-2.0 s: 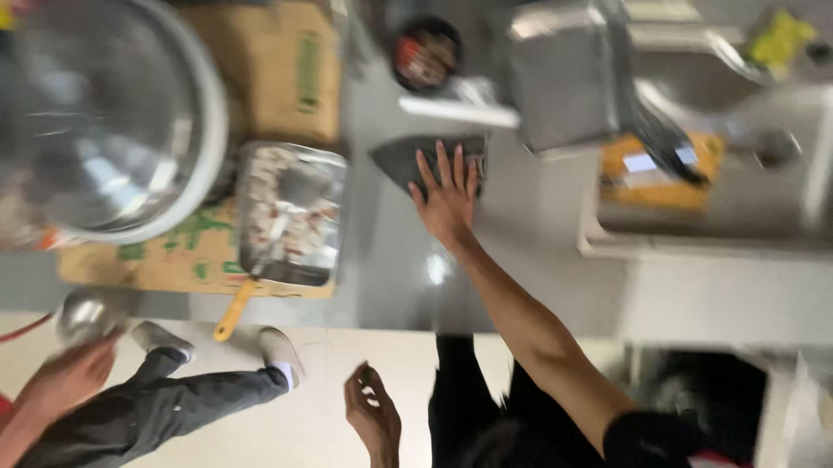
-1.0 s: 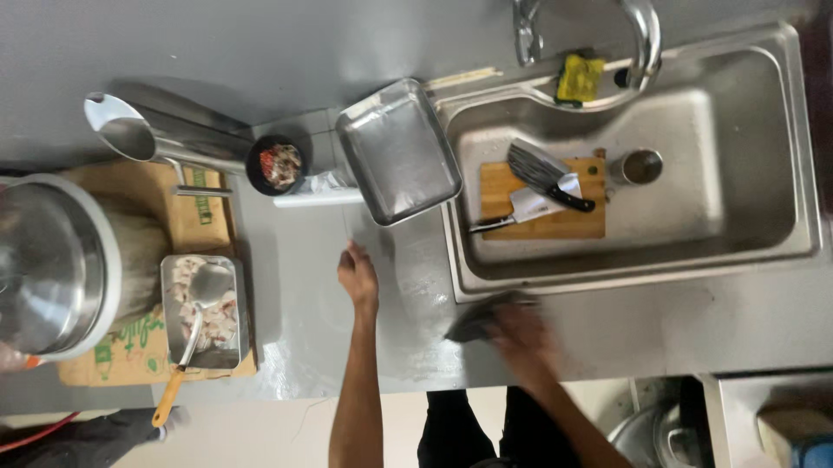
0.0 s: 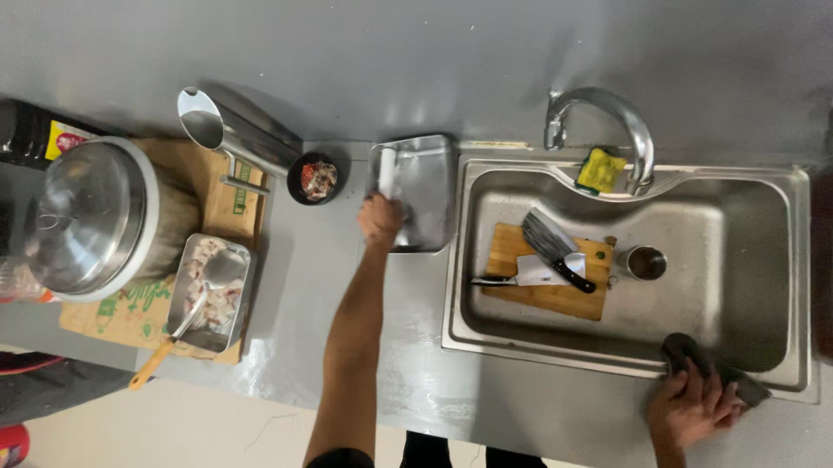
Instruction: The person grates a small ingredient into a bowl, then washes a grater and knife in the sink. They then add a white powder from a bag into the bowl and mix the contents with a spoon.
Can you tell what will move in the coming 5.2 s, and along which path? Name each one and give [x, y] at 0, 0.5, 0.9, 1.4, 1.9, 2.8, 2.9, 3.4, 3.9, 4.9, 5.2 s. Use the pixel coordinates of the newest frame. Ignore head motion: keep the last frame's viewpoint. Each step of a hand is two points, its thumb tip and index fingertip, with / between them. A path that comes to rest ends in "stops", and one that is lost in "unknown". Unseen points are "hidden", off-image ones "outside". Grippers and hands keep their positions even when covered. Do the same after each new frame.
dark gray cleaning cloth: [708, 368] [676, 362] outside [817, 378] stops
small black bowl of food: [315, 179] [315, 179] [315, 179] [315, 179] [315, 179] [315, 179] [315, 179] [315, 179] [318, 162] [455, 370] [526, 395]
small green citrus fruit: hidden [501, 270] [514, 247] [557, 220] hidden hidden hidden hidden [293, 197] stops
left hand: [395, 199]/[383, 206] [502, 255]/[513, 252] [526, 235]/[532, 230] [554, 198]/[557, 203] [594, 201]/[602, 201] [466, 313]/[468, 303] [438, 316]/[440, 301] [312, 215]/[298, 201] [334, 207]/[323, 194] [433, 379]/[457, 358] [495, 397]/[511, 383]
right hand: [683, 371]/[688, 358] [690, 370]/[697, 365] outside [526, 174]/[534, 154] [595, 233]/[591, 219] [522, 240]/[522, 222] [516, 278]/[520, 268] [499, 344]/[502, 337] [478, 379]/[490, 354] outside outside

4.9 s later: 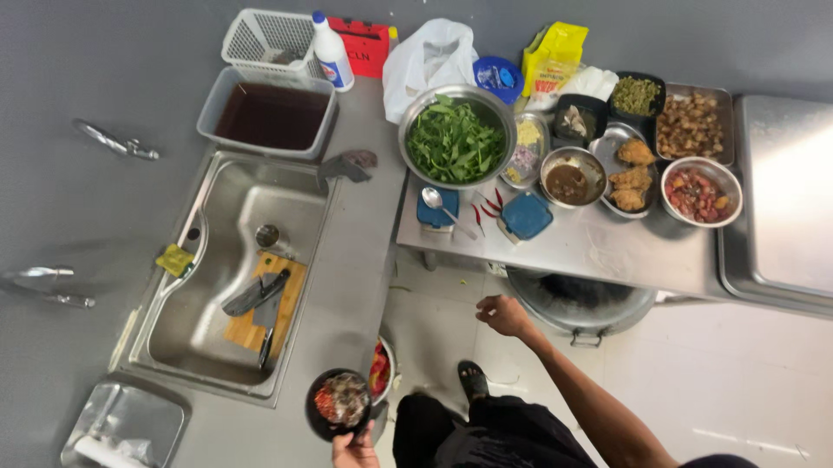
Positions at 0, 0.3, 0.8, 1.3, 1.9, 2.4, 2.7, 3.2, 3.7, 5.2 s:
small black bowl of food: [340, 403] [369, 336] [364, 211] [350, 148] [368, 132] [389, 131] [392, 121] [401, 117] [396, 131] [337, 190]
left hand: [346, 425]/[339, 400] [370, 366]/[369, 350] [359, 246]/[351, 241] [348, 185]/[345, 185] [370, 179]/[368, 176] [392, 174]/[390, 181] [397, 164]/[394, 173] [407, 163]/[403, 170] [403, 172]/[401, 180] [351, 234]/[343, 234]
right hand: [479, 314]/[479, 308] [493, 210]/[484, 202] [479, 78]/[484, 81] [458, 71]/[464, 65] [435, 86]/[433, 78] [425, 78]/[422, 79] [405, 89]/[398, 87] [441, 86]/[439, 86] [437, 74]/[433, 73] [413, 100]/[419, 97]

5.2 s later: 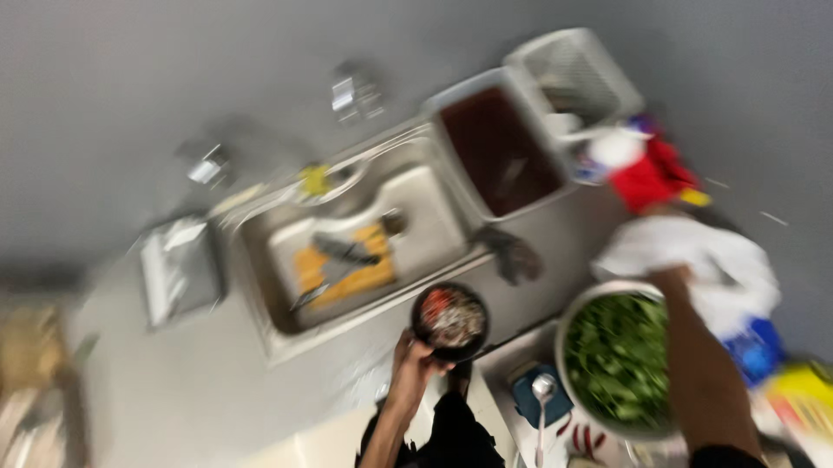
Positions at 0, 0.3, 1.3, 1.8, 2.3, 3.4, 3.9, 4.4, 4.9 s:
small black bowl of food: [450, 321] [423, 314] [346, 334] [308, 360] [315, 377] [320, 322] [333, 345] [365, 342] [363, 342]
small metal spoon: [541, 411] [541, 411] [541, 411] [541, 411] [541, 411] [541, 411] [541, 411] [541, 411] [379, 344]
left hand: [425, 347]/[423, 328] [406, 345]/[403, 339] [329, 360]/[332, 362] [298, 386]/[306, 373] [309, 388]/[316, 375] [311, 358]/[306, 350] [314, 365]/[326, 350] [336, 362]/[335, 335] [336, 361]/[336, 333]
right hand: [624, 255]/[634, 258] [649, 257]/[665, 258] [337, 326]/[331, 316] [401, 219]/[407, 191] [374, 179]/[374, 177] [424, 203]/[426, 188] [472, 318]/[483, 303] [547, 415]/[561, 410] [397, 359]/[389, 336]

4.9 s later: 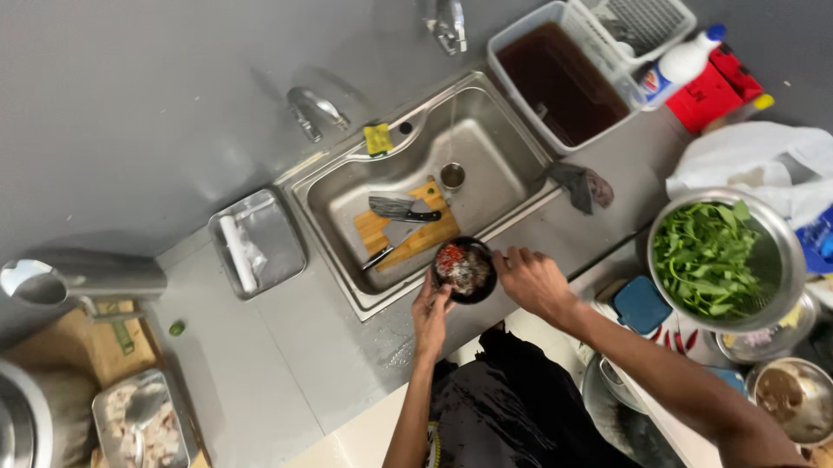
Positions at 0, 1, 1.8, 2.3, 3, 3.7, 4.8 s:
small black bowl of food: [465, 269] [454, 261] [456, 265] [455, 283] [453, 276] [450, 271] [445, 264]
small metal spoon: [496, 256] [467, 261] [469, 257] [477, 278] [465, 269] [468, 275] [460, 268]
left hand: [445, 285]/[432, 266] [432, 276]/[424, 260] [424, 276]/[427, 262] [422, 281]/[424, 271] [420, 278]/[421, 264] [425, 278]/[422, 263] [411, 275]/[411, 259]
right hand: [511, 272]/[500, 252] [484, 259]/[480, 255] [511, 263]/[484, 251] [491, 275]/[496, 267] [483, 276]/[485, 261] [484, 271]/[483, 266] [497, 265]/[474, 257]

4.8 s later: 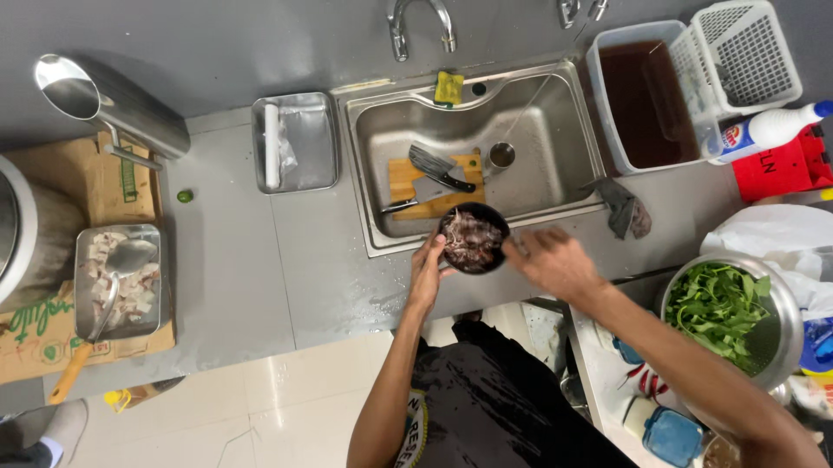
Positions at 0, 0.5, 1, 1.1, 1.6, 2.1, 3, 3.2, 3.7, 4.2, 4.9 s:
small black bowl of food: [474, 238] [473, 250] [465, 242] [466, 241] [468, 246] [466, 256] [461, 234] [462, 233] [468, 243] [477, 260] [463, 253]
small metal spoon: [498, 243] [502, 224] [500, 246] [494, 243] [489, 241] [482, 233] [482, 232] [478, 250] [477, 266] [496, 232] [474, 272]
left hand: [440, 236]/[439, 223] [440, 238]/[441, 228] [434, 233]/[437, 218] [433, 231]/[436, 219] [432, 235]/[435, 221] [431, 236]/[440, 234] [422, 229]/[431, 216] [422, 229]/[433, 216] [428, 242]/[434, 220] [434, 245]/[450, 233] [421, 247]/[436, 231]
right hand: [529, 255]/[510, 239] [518, 240]/[514, 226] [498, 249]/[513, 247] [501, 248]/[521, 248] [502, 247]/[522, 245] [504, 238]/[501, 230] [497, 245]/[518, 244] [496, 256]/[504, 250] [498, 263]/[517, 271] [516, 236]/[532, 240] [492, 279]/[494, 273]

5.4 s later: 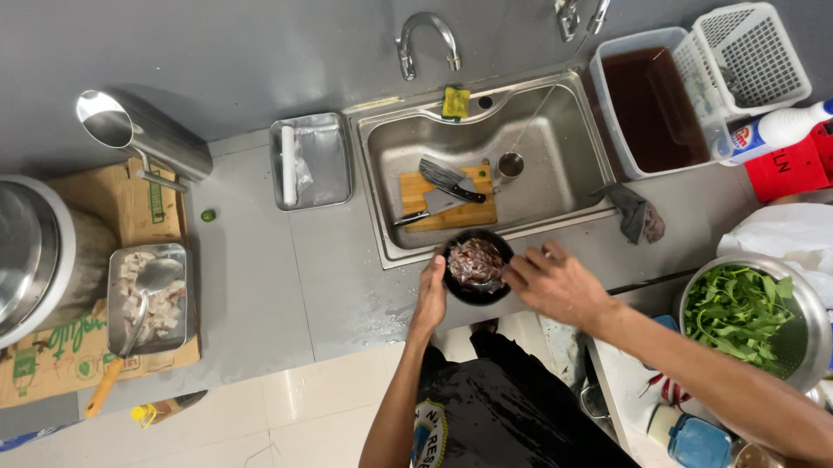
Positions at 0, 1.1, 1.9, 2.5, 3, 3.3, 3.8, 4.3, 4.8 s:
small black bowl of food: [478, 266] [457, 266] [450, 264] [447, 262] [462, 260] [462, 262] [456, 269] [467, 269] [446, 263]
small metal spoon: [496, 272] [482, 270] [482, 252] [477, 274] [491, 261] [477, 271] stops
left hand: [437, 255]/[447, 244] [419, 259]/[428, 246] [413, 257]/[423, 240] [412, 256]/[419, 242] [422, 255]/[432, 245] [422, 256]/[432, 244] [419, 255]/[431, 244] [428, 255]/[438, 246] [409, 256]/[420, 242]
right hand: [526, 280]/[512, 268] [504, 274]/[504, 274] [519, 269]/[513, 258] [483, 274]/[499, 289] [501, 267]/[516, 276] [495, 275]/[511, 276] [492, 290]/[496, 281] [494, 269]/[505, 269] [488, 275]/[498, 272]

